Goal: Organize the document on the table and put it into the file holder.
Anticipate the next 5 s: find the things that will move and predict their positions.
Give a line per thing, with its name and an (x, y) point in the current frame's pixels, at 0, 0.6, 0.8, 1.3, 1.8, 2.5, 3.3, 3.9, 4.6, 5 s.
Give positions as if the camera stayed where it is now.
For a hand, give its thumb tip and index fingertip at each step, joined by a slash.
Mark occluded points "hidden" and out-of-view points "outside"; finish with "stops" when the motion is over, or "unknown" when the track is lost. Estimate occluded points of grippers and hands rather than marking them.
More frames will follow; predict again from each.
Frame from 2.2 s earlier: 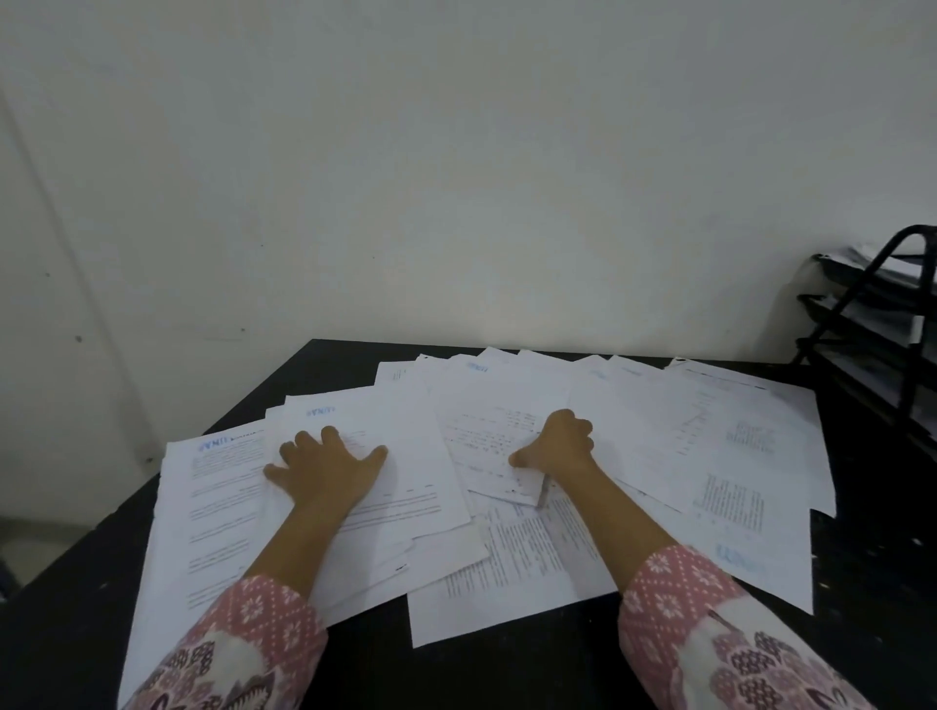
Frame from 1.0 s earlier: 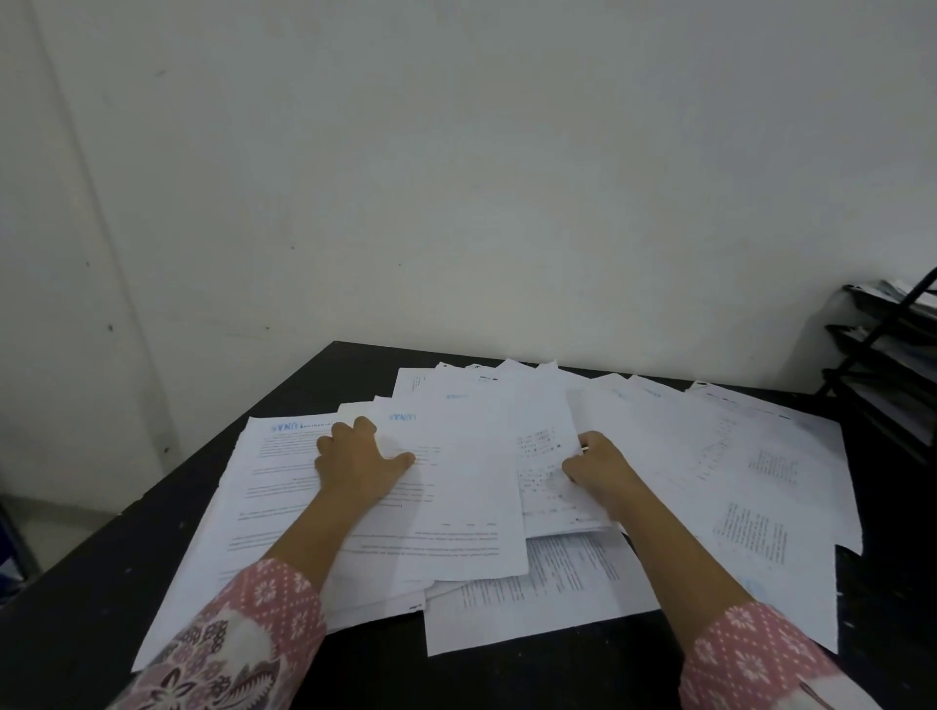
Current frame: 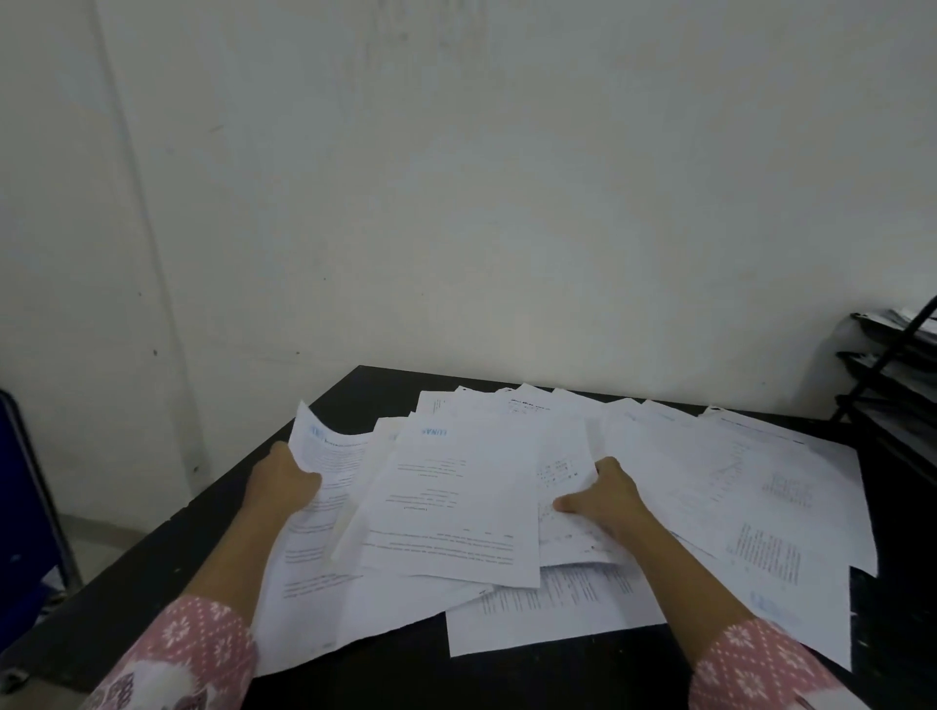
paper stack with blue LUNAS stamp: (451, 495) (478, 479) (484, 483) (485, 485) (498, 454) (572, 503) (548, 462) (458, 500) (442, 499) (416, 504)
left hand: (313, 477)/(299, 479) (379, 496)/(335, 458) (386, 497)/(338, 432) (436, 479)/(381, 463) (442, 444)/(417, 429) (447, 447)/(421, 455) (351, 504)/(322, 490) (354, 449)/(334, 449) (373, 483)/(367, 453) (340, 485)/(333, 462)
right hand: (552, 501)/(587, 478) (602, 487)/(611, 469) (609, 490)/(618, 473) (606, 489)/(614, 471) (629, 480)/(639, 463) (634, 506)/(647, 487) (624, 481)/(635, 457) (539, 489)/(545, 463) (542, 490)/(540, 484) (557, 494)/(559, 485)

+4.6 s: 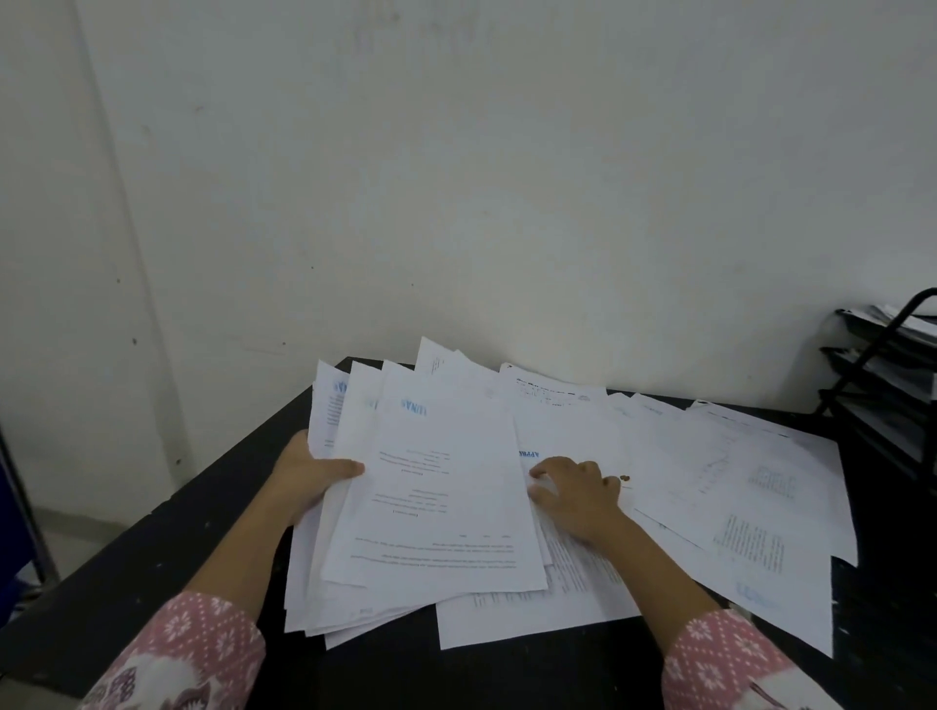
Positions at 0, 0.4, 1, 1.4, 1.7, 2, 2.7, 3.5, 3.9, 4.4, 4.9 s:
paper stack with blue LUNAS stamp: (432, 490) (405, 495) (406, 471) (390, 423) (436, 404) (473, 399) (481, 369) (611, 310) (637, 369) (664, 389) (677, 392)
left hand: (362, 474)/(355, 444) (328, 476)/(320, 453) (336, 459)/(328, 428) (320, 426)/(294, 394) (365, 398)/(348, 361) (395, 381)/(375, 340) (401, 358)/(377, 317) (519, 295)/(496, 260) (565, 341)/(553, 320) (592, 358)/(591, 334) (622, 347)/(588, 331)
right hand: (532, 481)/(530, 475) (547, 485)/(549, 476) (568, 495)/(570, 471) (564, 478)/(570, 469) (568, 370)/(562, 370) (621, 352)/(618, 362) (661, 392)/(651, 381) (689, 326)/(696, 304) (716, 395)/(722, 364) (753, 404)/(745, 372) (778, 411)/(743, 381)

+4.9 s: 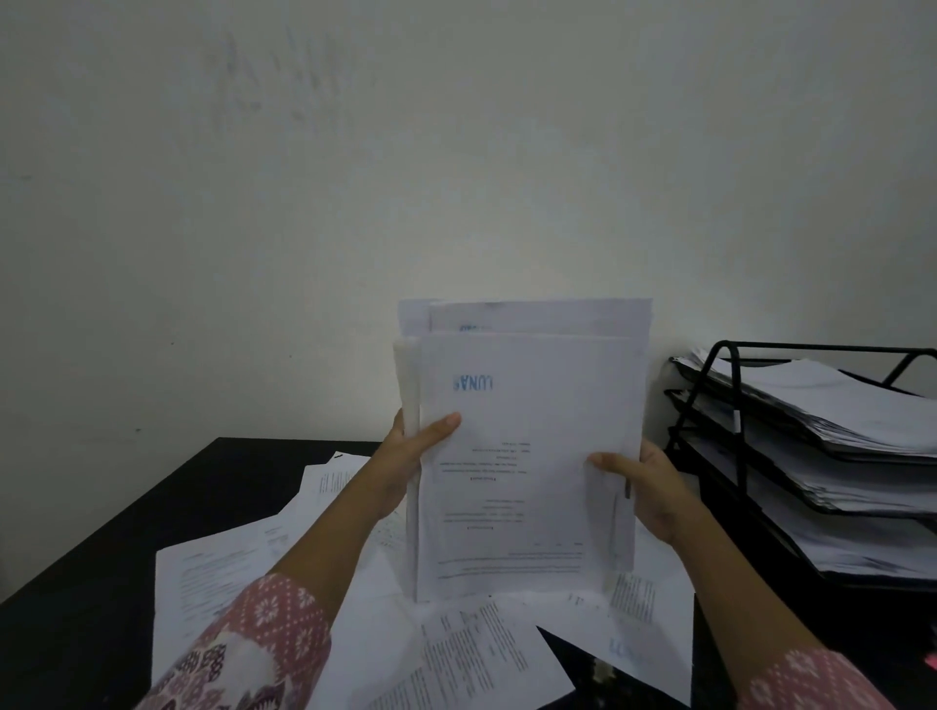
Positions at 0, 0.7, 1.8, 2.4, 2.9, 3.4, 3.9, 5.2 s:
paper stack with blue LUNAS stamp: (523, 454) (527, 467) (560, 486) (558, 510) (524, 541) (535, 430) (528, 439) (548, 459)
left hand: (462, 419)/(449, 399) (477, 437)/(469, 418) (442, 513)/(430, 485) (397, 551)/(406, 530) (436, 503)/(425, 511) (465, 432)/(462, 415) (471, 426)/(457, 410) (485, 443)/(475, 431)
right hand: (597, 466)/(582, 436) (583, 443)/(585, 418) (627, 453)/(628, 424) (621, 485)/(626, 458) (580, 503)/(581, 479) (593, 418)/(591, 409) (596, 413)/(603, 393) (629, 448)/(631, 454)

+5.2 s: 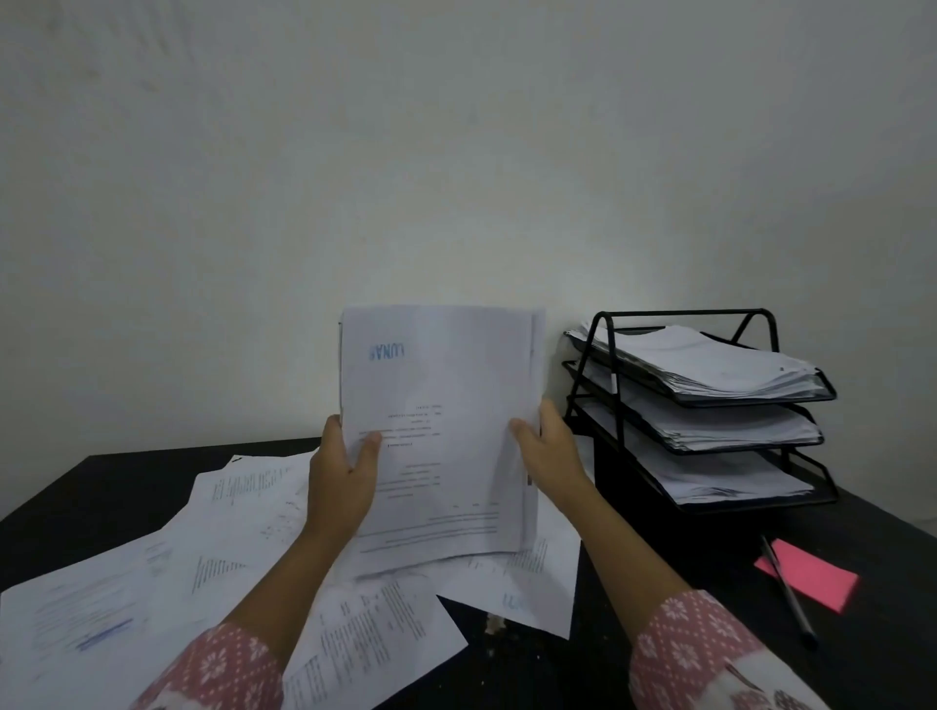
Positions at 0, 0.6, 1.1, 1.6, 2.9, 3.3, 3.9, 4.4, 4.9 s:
paper stack with blue LUNAS stamp: (439, 436) (550, 520) (622, 545) (647, 516) (713, 432) (691, 429) (703, 431) (702, 419) (702, 419)
left hand: (375, 427)/(365, 416) (512, 465)/(504, 436) (592, 487)/(581, 461) (611, 511)/(612, 494) (679, 432)/(650, 420) (692, 454)/(659, 420) (678, 456)/(655, 426) (429, 503)/(430, 480) (352, 525)/(325, 514)
right hand: (515, 418)/(517, 423) (647, 447)/(644, 439) (723, 481)/(720, 482) (767, 462)/(764, 464) (780, 445)/(785, 444) (757, 424)/(767, 417) (741, 433)/(748, 431) (514, 481)/(521, 478) (433, 502)/(476, 488)

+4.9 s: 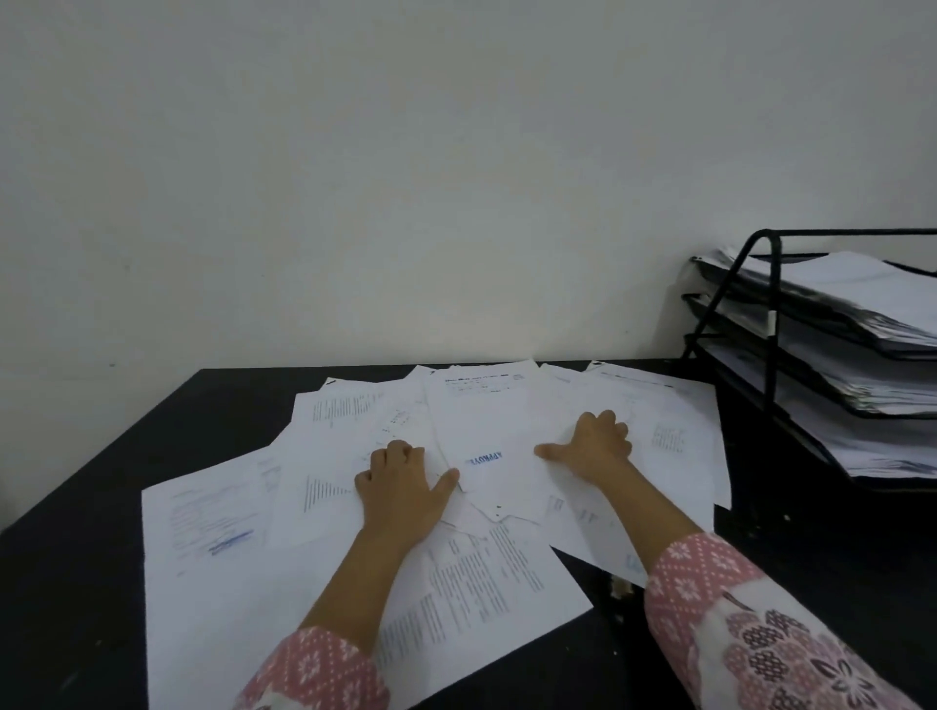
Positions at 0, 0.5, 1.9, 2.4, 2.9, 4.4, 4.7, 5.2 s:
paper stack with blue APPROVED stamp: (490, 436) (499, 441) (511, 460) (504, 466) (501, 475) (383, 417) (367, 423) (372, 430)
left hand: (451, 461)/(421, 446) (440, 456)/(421, 439) (417, 419)/(394, 419) (427, 425)/(396, 420) (442, 439)/(402, 421) (329, 446)/(310, 430) (313, 454)/(297, 436) (308, 465)/(300, 443)
right hand: (535, 444)/(580, 432) (532, 453)/(579, 426) (566, 463)/(624, 425) (550, 465)/(588, 427) (539, 470)/(569, 428) (566, 480)/(617, 462) (620, 453)/(611, 459) (580, 462)/(579, 459)

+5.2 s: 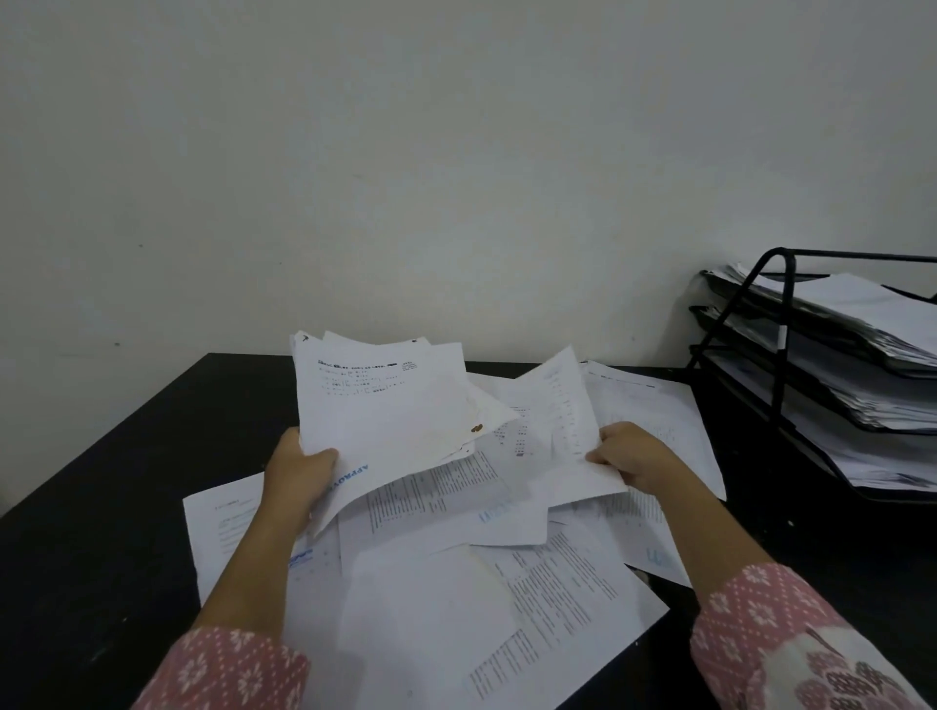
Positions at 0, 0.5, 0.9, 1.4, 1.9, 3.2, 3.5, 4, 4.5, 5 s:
paper stack with blue APPROVED stamp: (388, 422) (399, 423) (464, 433) (500, 469) (528, 332) (569, 505) (564, 482) (596, 367) (585, 371) (590, 374)
left hand: (328, 452)/(319, 430) (337, 453)/(328, 431) (391, 432)/(379, 413) (443, 452)/(427, 424) (475, 340)/(429, 323) (506, 448)/(477, 443) (500, 421)/(489, 405) (533, 294)/(504, 268) (508, 325)/(499, 325) (502, 355)/(501, 360)
right hand: (594, 462)/(592, 459) (503, 460)/(525, 446) (550, 425)/(550, 410) (543, 469)/(559, 452) (613, 353)/(625, 309) (628, 461)/(637, 461) (641, 436)/(636, 421) (673, 301)/(714, 265) (668, 323)/(673, 326) (679, 353)/(680, 360)

